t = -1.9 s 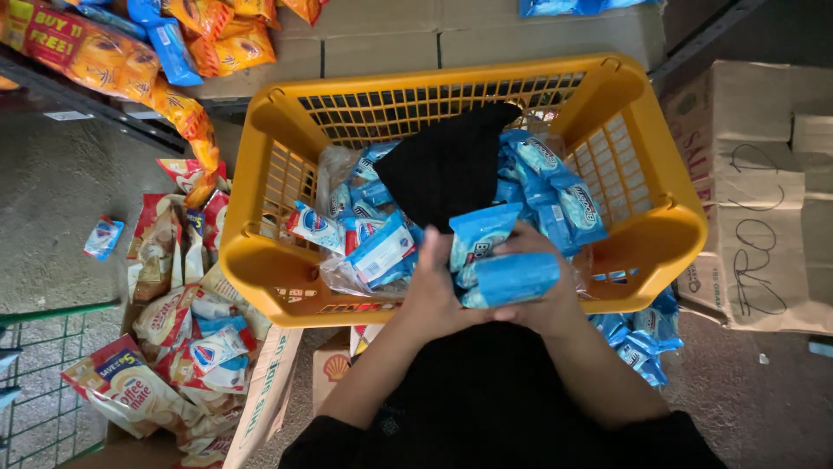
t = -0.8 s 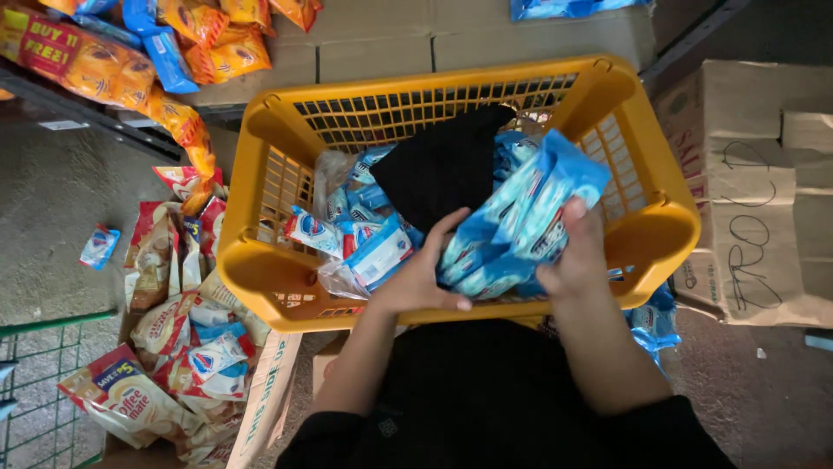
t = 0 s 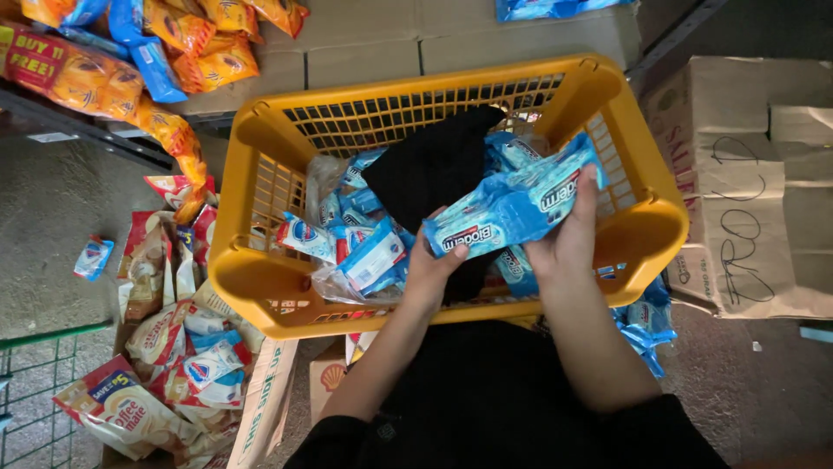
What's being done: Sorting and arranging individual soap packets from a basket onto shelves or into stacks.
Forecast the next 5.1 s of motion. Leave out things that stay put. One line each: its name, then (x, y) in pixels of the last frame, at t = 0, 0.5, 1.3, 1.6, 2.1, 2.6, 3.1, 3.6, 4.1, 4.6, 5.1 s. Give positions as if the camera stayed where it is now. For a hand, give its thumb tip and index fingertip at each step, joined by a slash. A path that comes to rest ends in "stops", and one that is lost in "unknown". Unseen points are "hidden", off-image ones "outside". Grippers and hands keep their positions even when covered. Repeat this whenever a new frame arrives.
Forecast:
bundle of blue Bioderm soap packets: (510, 211) (507, 212) outside outside outside outside (558, 19) stops
black cloth: (432, 176) (432, 176) (432, 176) (432, 176) (432, 176) (432, 176) (457, 189) (450, 203) (512, 178) (503, 180) (505, 178)
strip of blue soap packets: (351, 195) (351, 195) (351, 195) (351, 195) (351, 195) (351, 195) (351, 195) (351, 195) (351, 195) (368, 180) (360, 175)
left hand: (466, 246)/(449, 212) (448, 237)/(442, 223) outside/(518, 10) (559, 1)/outside (543, 9)/(510, 12) (500, 14)/(490, 19) (390, 175)/(379, 157) (385, 210)/(365, 202) (378, 197)/(373, 198) (377, 208)/(356, 188) (356, 161)/(337, 168)
right hand: (596, 170)/(554, 152) (560, 182)/(535, 173) outside outside (624, 2)/(667, 19) (615, 19)/(669, 7) (445, 163)/(455, 119) (461, 178)/(464, 170) (583, 121)/(569, 110) (557, 106)/(534, 110) (563, 109)/(543, 110)

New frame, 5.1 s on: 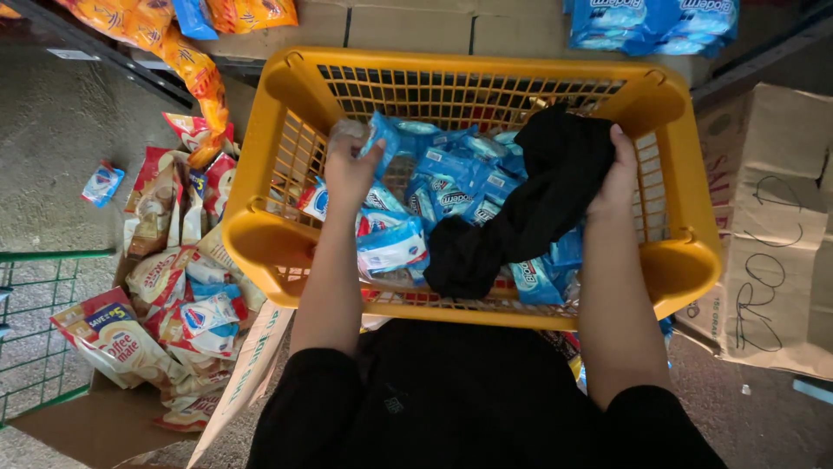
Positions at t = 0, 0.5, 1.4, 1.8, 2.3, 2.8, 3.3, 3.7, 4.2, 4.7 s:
black cloth: (540, 193) (538, 195) (531, 192) (533, 195) (544, 178) (547, 176) (535, 186) (564, 174) (582, 189) (603, 208)
strip of blue soap packets: (383, 159) (421, 192) (409, 186) (424, 198) (458, 247) (472, 267) (464, 229) (446, 240) (441, 239) (427, 201)
left hand: (381, 143)/(360, 147) (430, 175)/(423, 172) (389, 140)/(374, 135) (426, 149)/(416, 129) (488, 329)/(495, 312) (491, 239)/(466, 204) (490, 191)/(467, 191) (468, 230)/(449, 196) (470, 234)/(436, 213) (463, 159)/(450, 168)
right hand: (617, 125)/(594, 121) (613, 124)/(589, 120) (601, 127)/(585, 121) (600, 127)/(581, 118) (602, 125)/(577, 116) (605, 123)/(580, 113) (597, 124)/(575, 113) (649, 116)/(626, 100) unknown

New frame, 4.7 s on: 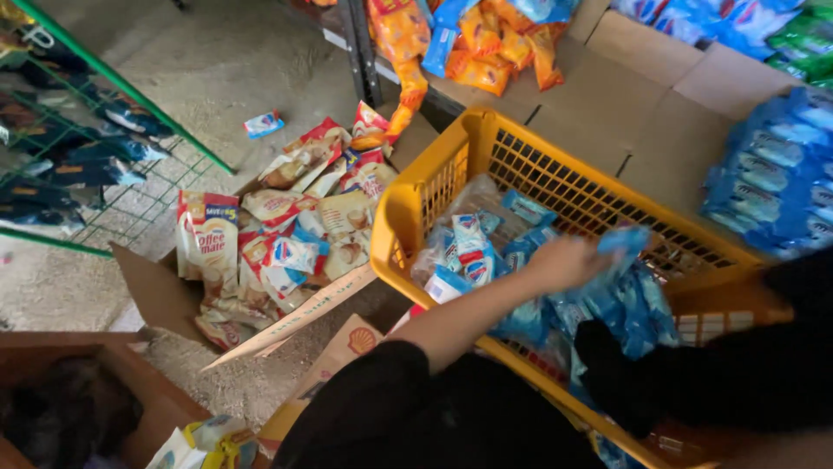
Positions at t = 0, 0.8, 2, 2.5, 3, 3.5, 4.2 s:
black cloth: (729, 371) (623, 345) (616, 345) (607, 343) stops
strip of blue soap packets: (573, 276) (589, 128) (494, 221) stops
left hand: (618, 263)/(594, 264) (677, 66)/(684, 70) (502, 230)/(543, 231) (524, 242)/(549, 248) (544, 265)/(553, 269) (538, 260)/(549, 274) (506, 238)/(531, 251)
right hand: outside/(809, 285) (677, 316)/(666, 306) (516, 248)/(528, 232) (533, 246)/(535, 230) (566, 238)/(562, 239) (559, 243)/(561, 235) (590, 253)/(600, 251)

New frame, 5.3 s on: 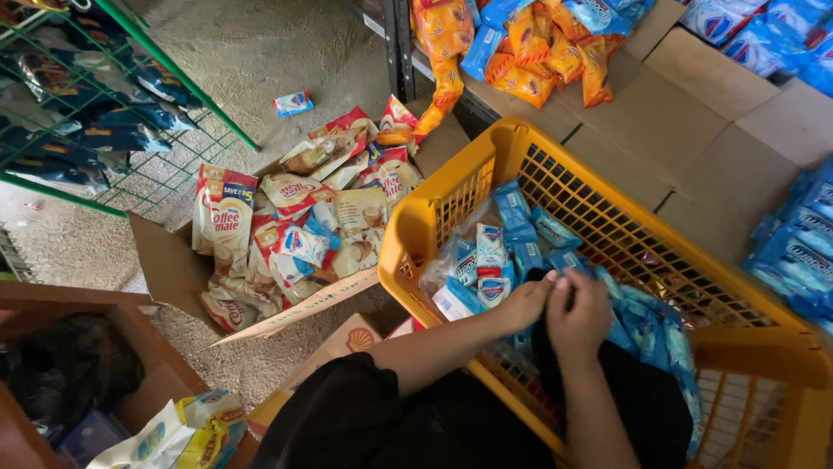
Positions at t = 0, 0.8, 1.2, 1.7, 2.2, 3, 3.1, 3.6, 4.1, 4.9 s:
left hand: (550, 275)/(558, 297) (551, 274)/(560, 278) (548, 271)/(555, 280) (552, 273)/(561, 278) (554, 274)/(562, 278) (562, 286)/(565, 281) (567, 291)/(565, 292) stops
right hand: (567, 277)/(575, 270) (590, 271)/(596, 264) (577, 271)/(583, 263) (581, 272)/(588, 265) (588, 267)/(596, 261) (583, 276)/(590, 267) (603, 274)/(608, 265) (599, 274)/(603, 264) (585, 280)/(590, 269) (593, 275)/(597, 264)

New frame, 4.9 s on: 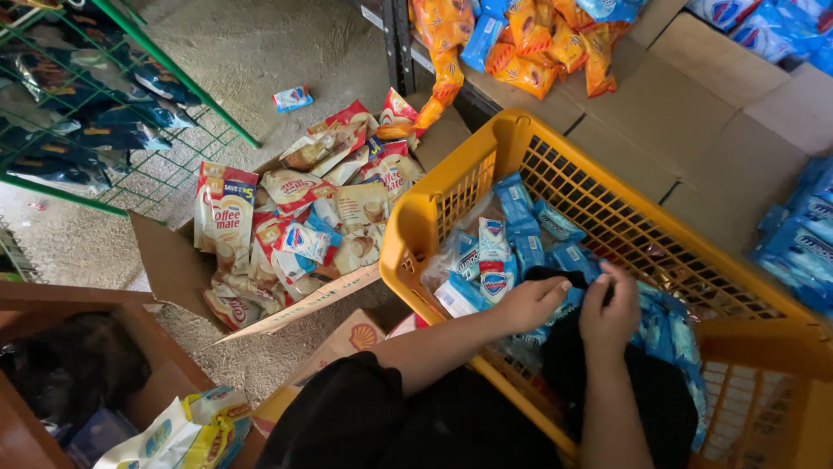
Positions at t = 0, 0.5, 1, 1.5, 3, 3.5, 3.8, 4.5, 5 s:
left hand: (569, 289)/(569, 291) (569, 290)/(567, 295) (565, 286)/(566, 290) (561, 285)/(567, 282) (556, 287)/(561, 283) (560, 288)/(565, 286) (561, 291)/(566, 287) (560, 293)/(564, 296) (551, 289)/(560, 288)
right hand: (598, 276)/(602, 265) (603, 275)/(607, 265) (598, 279)/(604, 270) (576, 282)/(601, 272) (570, 284)/(580, 273) (574, 285)/(588, 275) (565, 290)/(576, 280) (582, 285)/(592, 276) (568, 287)/(579, 278)

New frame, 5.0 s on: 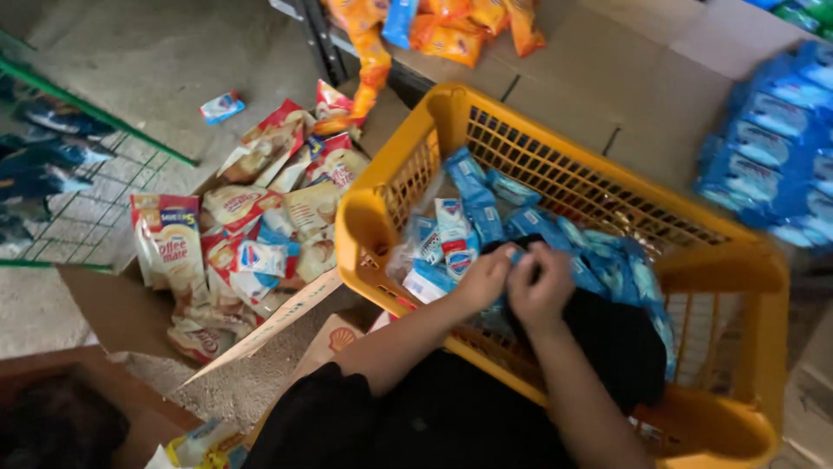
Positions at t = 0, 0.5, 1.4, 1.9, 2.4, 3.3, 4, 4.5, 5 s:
left hand: (513, 259)/(523, 256) (502, 253)/(512, 247) (497, 242)/(533, 255) (456, 248)/(473, 222) (509, 246)/(531, 247) (515, 252)/(536, 259) (480, 230)/(516, 236) (479, 228)/(508, 223) (483, 223)/(511, 224)
right hand: (527, 255)/(536, 244) (492, 271)/(503, 264) (513, 262)/(522, 249) (463, 285)/(470, 246) (507, 251)/(510, 224) (527, 242)/(526, 220) (476, 262)/(481, 232) (480, 258)/(485, 228) (495, 256)/(500, 226)

